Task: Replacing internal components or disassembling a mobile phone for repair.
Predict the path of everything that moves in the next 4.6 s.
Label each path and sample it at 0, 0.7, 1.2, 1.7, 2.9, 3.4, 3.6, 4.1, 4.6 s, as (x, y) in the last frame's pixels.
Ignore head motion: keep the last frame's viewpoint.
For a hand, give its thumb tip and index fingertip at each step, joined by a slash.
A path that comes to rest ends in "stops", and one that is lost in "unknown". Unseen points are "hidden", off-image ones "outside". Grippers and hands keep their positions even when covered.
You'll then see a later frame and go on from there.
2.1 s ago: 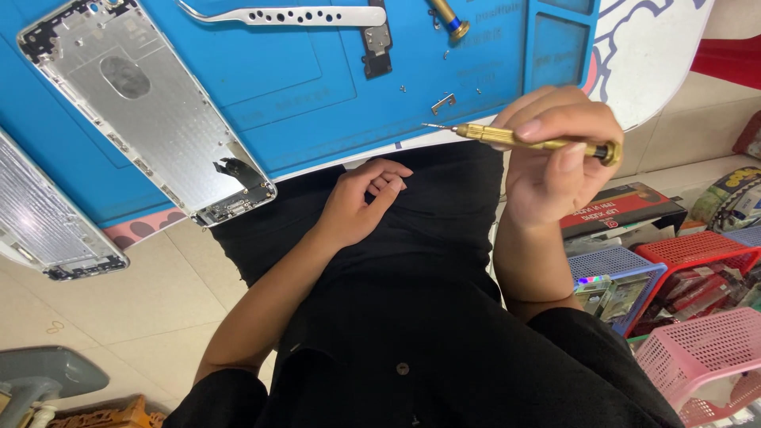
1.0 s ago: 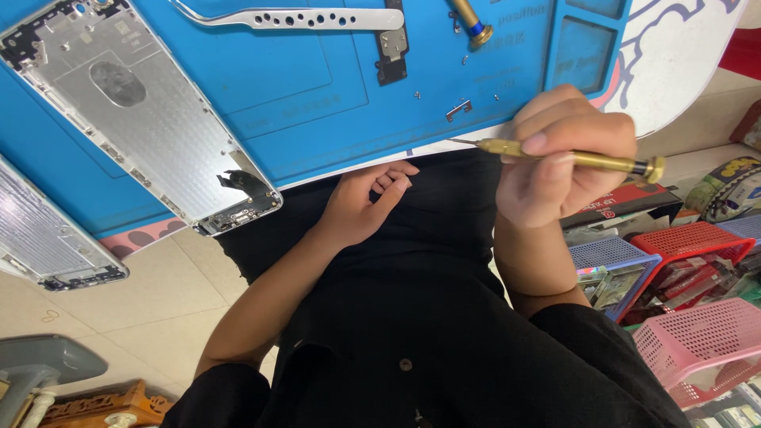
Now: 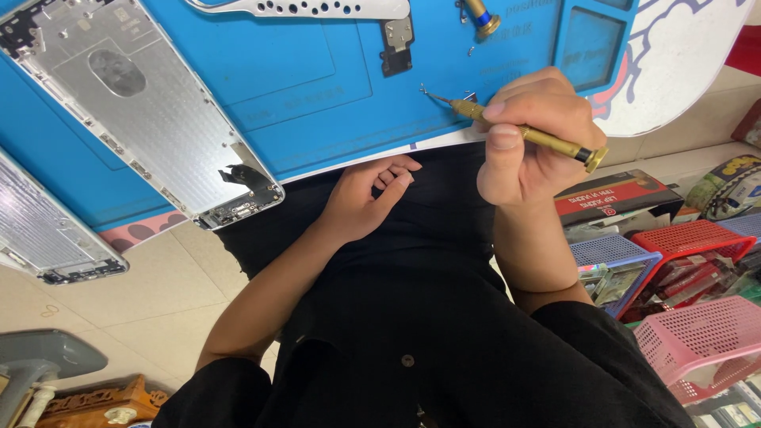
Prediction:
gold precision screwdriver with black band: (521, 130) (522, 126) (522, 121) (523, 124) (530, 124) (541, 190) (515, 234) (494, 280) (485, 290)
tiny silver screw: (423, 90) (423, 90) (423, 90) (430, 97) (429, 100) (424, 198) (407, 251) (389, 299) (393, 305)
left hand: (407, 179)/(415, 167) (426, 206)/(425, 155) (423, 168)/(417, 99) (427, 171)/(422, 105) (424, 182)/(406, 111) (423, 224)/(401, 209) (423, 256)/(397, 245) (411, 297)/(382, 298) (406, 303)/(380, 305)
right hand: (497, 120)/(505, 107) (502, 114)/(507, 99) (497, 108)/(504, 98) (493, 112)/(501, 102) (509, 116)/(516, 100) (550, 197)/(539, 165) (526, 240)/(515, 214) (507, 291)/(495, 257) (483, 307)/(477, 266)

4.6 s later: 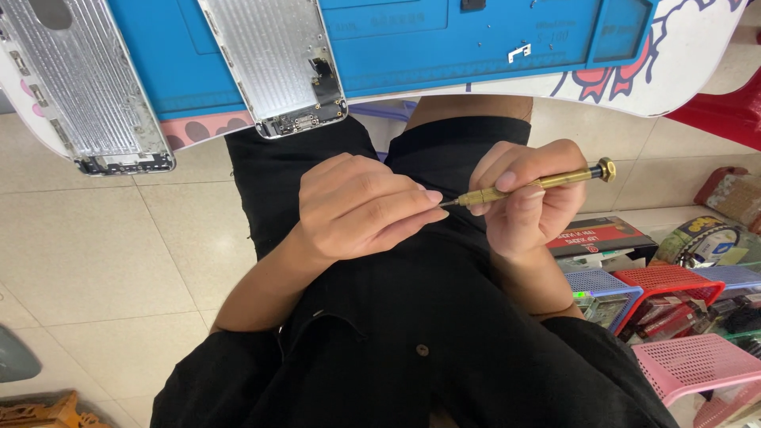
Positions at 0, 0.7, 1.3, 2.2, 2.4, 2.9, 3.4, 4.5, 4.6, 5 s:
gold precision screwdriver with black band: (528, 187) (526, 192) (523, 187) (522, 195) (519, 194) (519, 193) (515, 192) (393, 102) (397, 94) (353, 82)
silver phone housing with black flex cable: (271, 33) (271, 33) (271, 33) (271, 33) (271, 33) (271, 33) (271, 33) (252, 34) (251, 35) (245, 36)
tiny silver screw: (439, 204) (438, 206) (434, 199) (426, 207) (426, 207) (427, 208) (419, 206) hidden hidden hidden
left hand: (448, 208)/(432, 193) (443, 220)/(430, 196) (439, 213)/(425, 187) (442, 218)/(419, 190) (438, 215)/(416, 194) (436, 216)/(416, 197) (424, 217)/(399, 181) (284, 116)/(254, 102) (284, 112)/(255, 96) (281, 101)/(242, 78)
right hand: (531, 191)/(517, 174) (529, 200)/(515, 178) (530, 199)/(516, 176) (533, 204)/(516, 179) (531, 205)/(515, 180) (530, 203)/(513, 180) (526, 199)/(511, 177) (358, 115)/(375, 98) (358, 105)/(375, 89) (310, 84)/(315, 68)

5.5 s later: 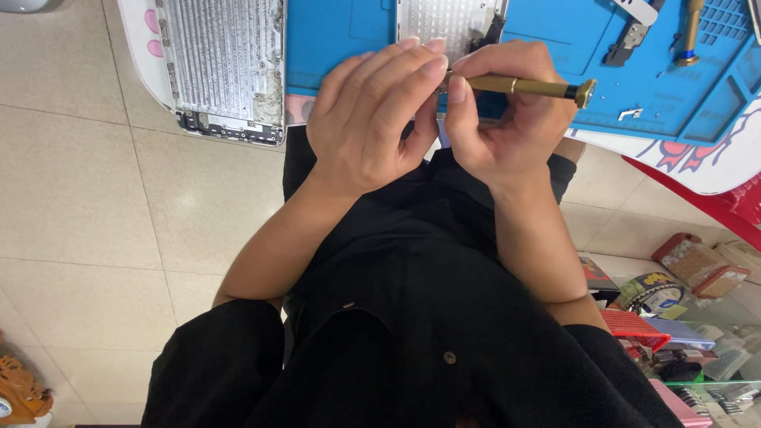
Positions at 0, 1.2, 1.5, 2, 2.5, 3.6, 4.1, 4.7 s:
gold precision screwdriver with black band: (511, 86) (473, 71) (451, 107) (449, 108) (452, 106) (473, 90) (468, 79) (588, 105)
silver phone housing with black flex cable: (449, 19) outside stops
left hand: (424, 79)/(432, 57) (426, 98)/(427, 63) (425, 103)/(423, 65) (429, 107)/(419, 53) (430, 107)/(418, 58) (428, 106)/(425, 56) (438, 100)/(425, 56) (439, 99)/(427, 58)
right hand: (456, 74)/(474, 64) (446, 92)/(504, 33) (448, 109)/(462, 95) (458, 114)/(477, 83) (432, 124)/(475, 92) (463, 92)/(479, 91) (457, 86)/(477, 80) unknown

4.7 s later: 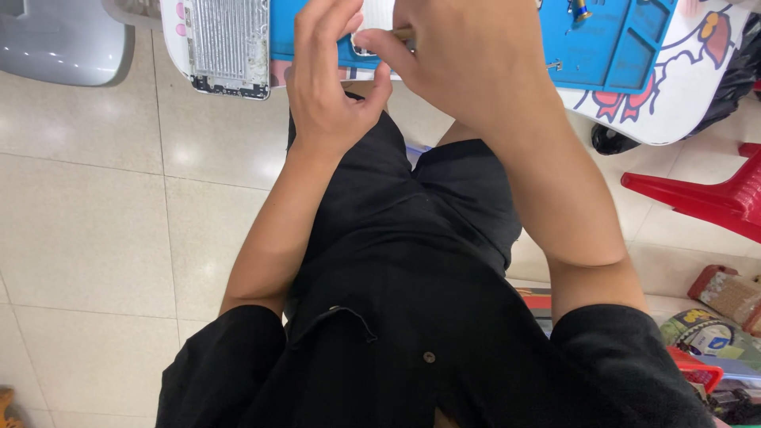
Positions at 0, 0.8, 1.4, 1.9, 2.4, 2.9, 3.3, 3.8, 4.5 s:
gold precision screwdriver with black band: (495, 43) (610, 67) (609, 74) (624, 69) (601, 69) stops
tiny silver screw: hidden hidden hidden (551, 34) (546, 36) (541, 53) stops
left hand: (384, 59)/(355, 4) (501, 64)/(525, 34) (520, 64)/(544, 29) (516, 60)/(542, 26) (516, 58)/(539, 25) (526, 58)/(545, 28) (525, 60)/(542, 35) (524, 61)/(536, 43) (527, 61)/(538, 43)

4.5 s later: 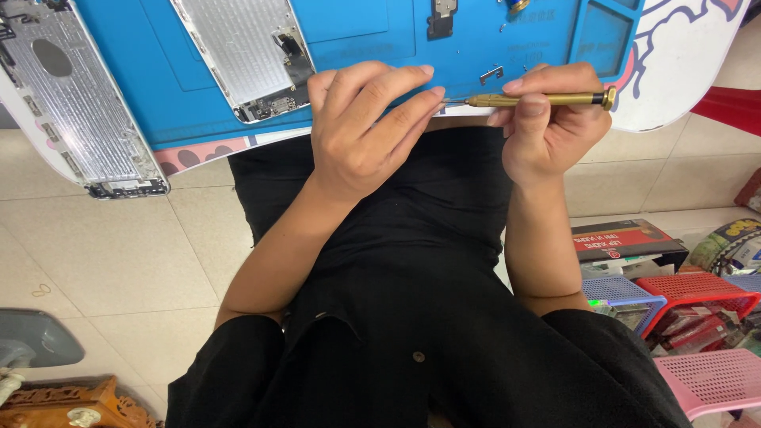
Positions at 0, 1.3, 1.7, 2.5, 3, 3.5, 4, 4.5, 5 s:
gold precision screwdriver with black band: (533, 100) (532, 102) (532, 103) (533, 102) (529, 104) (527, 100) (342, 123) (262, 118) (258, 119)
tiny silver screw: (444, 102) (442, 105) (442, 105) (444, 105) (437, 110) (435, 81) hidden hidden hidden
left hand: (434, 103)/(437, 89) (441, 106)/(434, 97) (442, 107)/(435, 95) (441, 106)/(433, 94) (441, 126)/(419, 96) (306, 168)/(311, 168) (292, 155)/(298, 152) (290, 159)/(288, 150) (288, 160)/(295, 150)
right hand: (535, 97)/(524, 84) (534, 106)/(525, 89) (531, 106)/(524, 87) (533, 106)/(525, 87) (529, 107)/(523, 88) (511, 95)/(526, 87) (318, 123)/(338, 101) (223, 134)/(248, 103) (214, 137)/(250, 102)

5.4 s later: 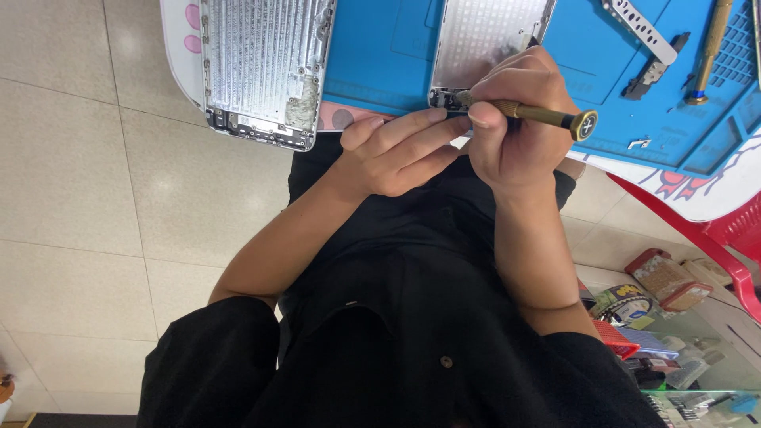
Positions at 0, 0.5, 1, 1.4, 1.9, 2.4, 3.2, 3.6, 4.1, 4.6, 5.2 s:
gold precision screwdriver with black band: (523, 111) (509, 126) (533, 106) (518, 113) (500, 121) (501, 114) (529, 113) (709, 179) (701, 234) outside outside
left hand: (451, 147)/(458, 142) (456, 143)/(457, 152) (465, 149)/(452, 156) (469, 146)/(455, 153) (462, 139)/(456, 155) (459, 137)/(461, 152) (462, 144)/(461, 157) (453, 146)/(460, 159) (533, 188)/(548, 195) (656, 148)/(688, 148) (677, 160)/(676, 148)
right hand: (468, 110)/(494, 83) (460, 102)/(484, 81) (517, 101)/(537, 81) (481, 133)/(541, 120) (492, 139)/(535, 108) (481, 132)/(563, 141) (485, 94)/(543, 124) (683, 170)/(706, 170) (732, 239)/(686, 222) outside outside/(758, 136)

